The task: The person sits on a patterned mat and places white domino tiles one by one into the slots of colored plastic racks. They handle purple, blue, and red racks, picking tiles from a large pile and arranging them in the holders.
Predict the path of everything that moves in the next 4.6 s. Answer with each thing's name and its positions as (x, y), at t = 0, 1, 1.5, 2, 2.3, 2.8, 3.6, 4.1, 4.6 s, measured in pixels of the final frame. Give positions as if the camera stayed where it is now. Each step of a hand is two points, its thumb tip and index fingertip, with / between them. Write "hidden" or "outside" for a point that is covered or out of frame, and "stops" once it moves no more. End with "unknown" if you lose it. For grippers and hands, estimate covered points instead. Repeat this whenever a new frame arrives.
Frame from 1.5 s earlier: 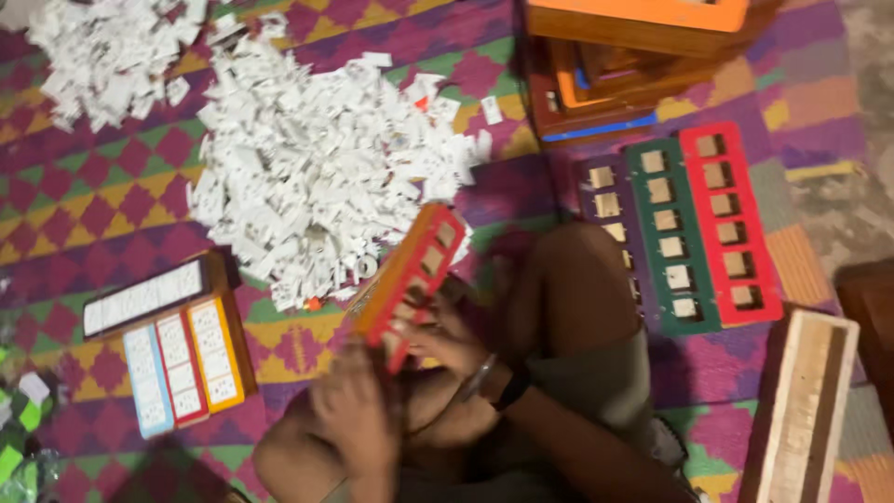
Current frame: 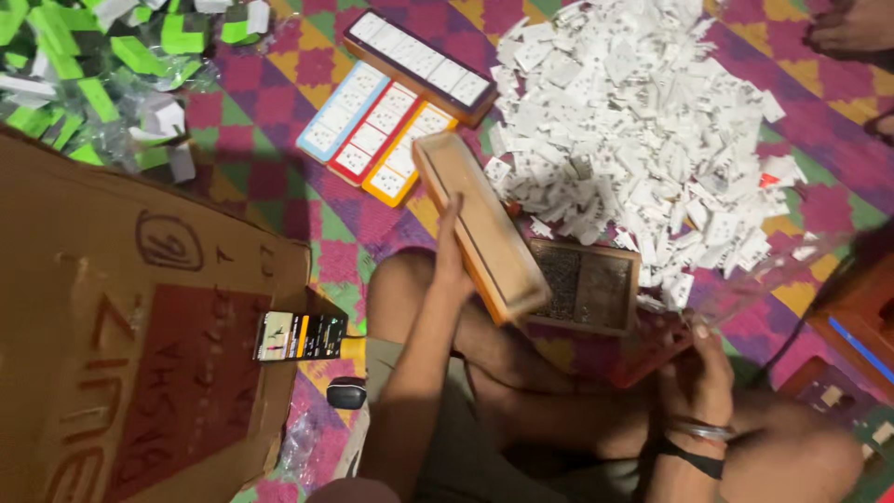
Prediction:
red plastic six-slot frame: (726, 310) (665, 308) (604, 295) (557, 174) (519, 150) (577, 189) (595, 201) (610, 225) (608, 236)
long open wooden box: (479, 224) (393, 100) (386, 105) stops
square white dotted tile: hidden hidden hidden hidden hidden hidden (516, 237) (525, 248) (532, 252)
left hand: (450, 198)/(481, 195) (400, 112)/(383, 119) (475, 221)/(524, 228) (430, 204)/(468, 187) (406, 205)/(442, 179) (494, 217)/(525, 206) (514, 224)/(529, 202) (519, 230)/(539, 210) (527, 234)/(548, 217)
right hand: (701, 327)/(683, 316) (646, 336)/(639, 329) (613, 335)/(633, 272) (614, 301)/(644, 276) (588, 221)/(605, 208) (571, 236)/(581, 222) (511, 265)/(518, 239) (554, 320)/(565, 300) (567, 300)/(572, 291)

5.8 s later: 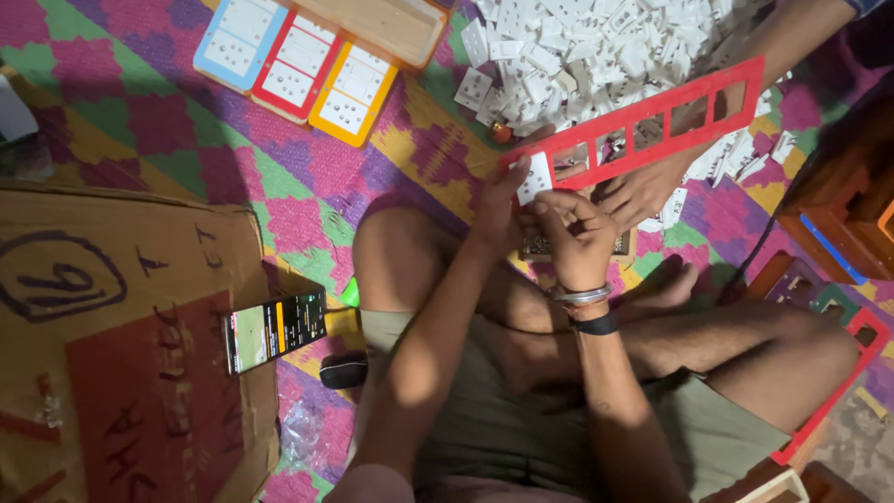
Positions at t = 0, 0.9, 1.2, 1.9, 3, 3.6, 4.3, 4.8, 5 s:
red plastic six-slot frame: (631, 137) (614, 128) (615, 129) (537, 73) (613, 133) (605, 129) (698, 141) (678, 104) (597, 88)
square white dotted tile: (534, 177) (530, 173) (525, 174) (472, 147) (522, 175) (518, 175) (587, 179) (572, 179) (537, 153)
left hand: (524, 158)/(545, 133) (524, 162)/(539, 136) (523, 161)/(538, 135) (448, 133)/(466, 104) (504, 151)/(536, 130) (524, 165)/(533, 152) (566, 222)/(572, 175) (548, 188)/(558, 166) (519, 166)/(521, 139)
right hand: (543, 206)/(540, 196) (535, 197)/(536, 200) (532, 195)/(539, 199) (539, 228)/(549, 204) (533, 165)/(533, 159) (521, 159)/(547, 159) (692, 143)/(669, 158) (671, 104)/(650, 123) (659, 151)/(654, 163)

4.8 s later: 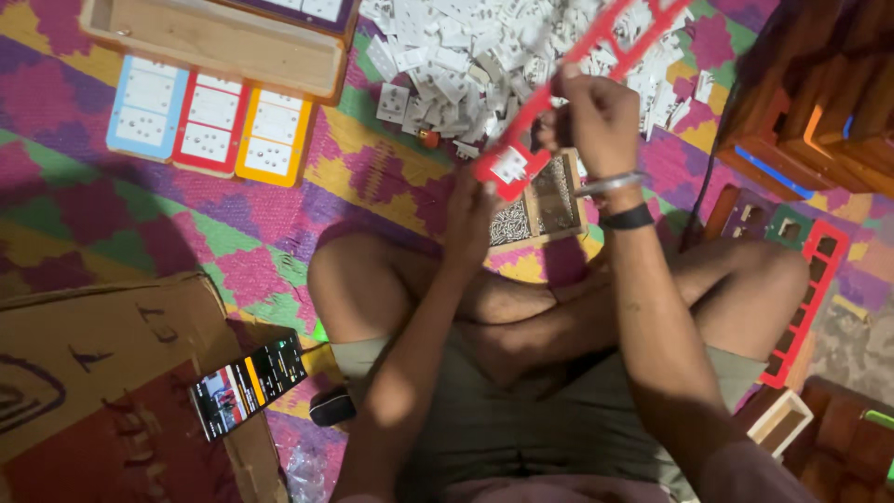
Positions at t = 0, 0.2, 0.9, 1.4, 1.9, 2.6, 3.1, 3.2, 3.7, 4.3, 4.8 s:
red plastic six-slot frame: (584, 73) (509, 75) (513, 63) (521, 66) (539, 78) (523, 84) (523, 80) (516, 76) (515, 84) (511, 87) (522, 99)
square white dotted tile: (508, 166) (470, 149) (468, 154) (475, 153) (488, 157) (478, 161) (479, 160) (476, 158) (474, 159) (469, 159) (481, 163)
left hand: (488, 181)/(492, 157) (456, 165)/(452, 139) (452, 170)/(452, 147) (461, 164)/(461, 144) (474, 165)/(474, 142) (466, 173)/(466, 158) (465, 174)/(465, 157) (461, 172)/(460, 153) (459, 170)/(458, 153) (457, 174)/(459, 152) (471, 171)/(474, 153)
right hand: (576, 75)/(564, 96) (581, 120)/(582, 132) (536, 217)/(532, 209) (540, 198)/(538, 193) (508, 167)/(504, 168) (496, 172)/(500, 166) (485, 179)/(501, 163) (482, 194)/(495, 161) (499, 205)/(509, 171) (539, 218)/(531, 209) (547, 200)/(544, 195)

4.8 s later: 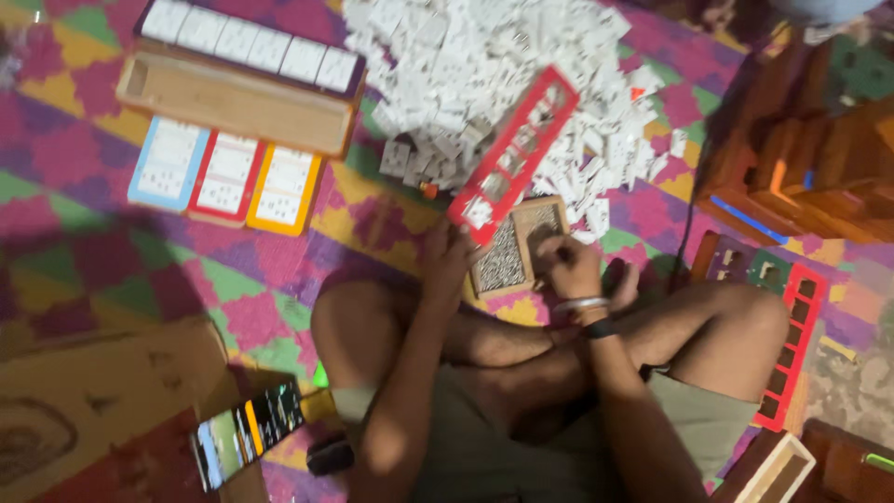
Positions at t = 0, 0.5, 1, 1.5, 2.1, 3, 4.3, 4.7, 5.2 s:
red plastic six-slot frame: (514, 156) (551, 161) (546, 157) (542, 169) (556, 172) (606, 160) (536, 178) (498, 150) (474, 139)
square white dotted tile: (478, 214) (498, 222) (495, 222) (497, 223) (500, 225) (502, 224) hidden (441, 227) (429, 222)
narrow white rectangular tile: hidden hidden hidden hidden hidden hidden (478, 215) (449, 213) (435, 206)
left hand: (469, 221)/(472, 204) (491, 226)/(496, 206) (489, 228)/(492, 209) (488, 233)/(494, 212) (488, 233)/(497, 214) (503, 262)/(497, 207) (474, 245)/(448, 188) (467, 227)/(424, 188) (462, 221)/(414, 187)
right hand: (541, 248)/(537, 242) (504, 208)/(506, 204) (501, 212)/(504, 209) (499, 202)/(506, 207) (506, 207)/(518, 206) (555, 212)/(564, 197) (472, 226)/(487, 204) (528, 188)/(531, 183) (498, 153)/(525, 140)

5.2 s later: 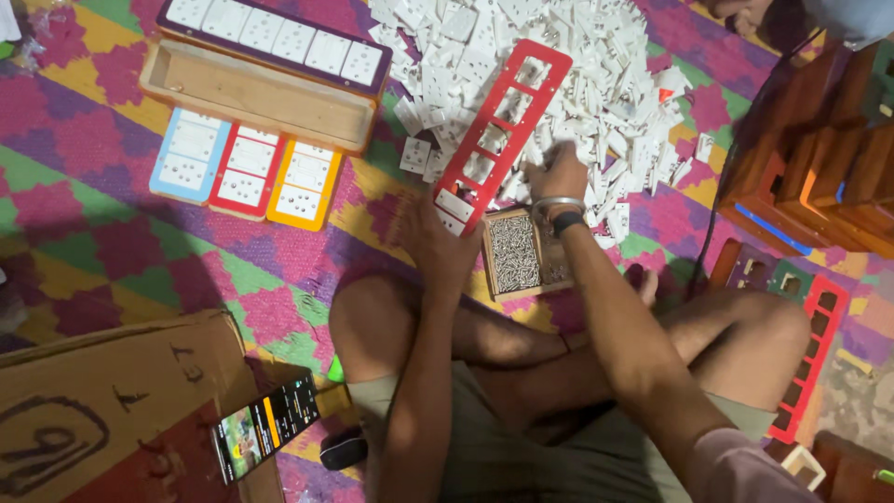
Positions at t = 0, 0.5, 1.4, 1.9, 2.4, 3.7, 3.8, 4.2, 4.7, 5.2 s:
red plastic six-slot frame: (497, 137) (518, 153) (562, 193) (572, 202) (575, 190) (555, 196) (555, 197) (557, 186) (525, 192) (540, 189)
square white dotted tile: (447, 219) (459, 225) (494, 234) hidden hidden hidden hidden hidden hidden hidden
narrow white rectangular tile: (454, 204) (468, 210) (505, 224) (510, 229) (517, 221) (512, 227) (513, 228) (503, 220) (502, 211) (500, 220)
narrow white rectangular tile: hidden (579, 192) (527, 211) (538, 226) (527, 210) (521, 213) (520, 213) (515, 211) (510, 203) (509, 211)
left hand: (480, 220)/(434, 184) (486, 227)/(443, 184) (506, 244)/(491, 193) (508, 244)/(499, 197) (510, 236)/(501, 205) (515, 244)/(503, 201) (515, 243)/(502, 201) (505, 246)/(492, 197) (506, 232)/(483, 190) (502, 239)/(482, 199)
right hand: (520, 151)/(549, 139) (578, 212)/(584, 197) (543, 222)/(541, 217) (545, 210)/(526, 205) (537, 217)/(538, 207) (527, 216)/(531, 203) (522, 217)/(527, 206) (540, 226)/(544, 221) (535, 252)/(534, 243) (549, 241)/(544, 233)

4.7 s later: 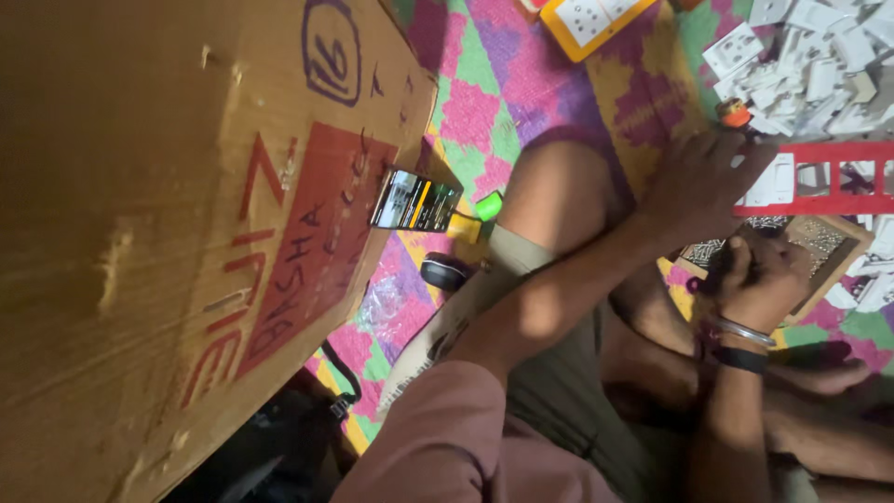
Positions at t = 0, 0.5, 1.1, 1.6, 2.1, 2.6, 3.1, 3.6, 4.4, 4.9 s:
red plastic six-slot frame: (817, 179) (846, 188) (849, 191) (828, 178) (843, 162) (842, 176) (844, 177) (825, 172) (843, 157) (844, 163)
left hand: (738, 205)/(772, 142) (732, 208)/(764, 151) (728, 216)/(774, 161) (741, 208)/(786, 147) (732, 192)/(773, 136) (729, 205)/(767, 148) (740, 207)/(766, 154) (747, 203)/(777, 140) (737, 192)/(766, 135) (737, 198)/(771, 135)
right hand: (737, 248)/(745, 238) (777, 249)/(779, 237) (788, 220)/(788, 221) (796, 220)/(812, 232) (744, 243)/(749, 234) (783, 240)/(782, 232) (761, 212)/(765, 208) (767, 213)/(799, 221) (738, 242)/(747, 239) (758, 238)/(762, 244)

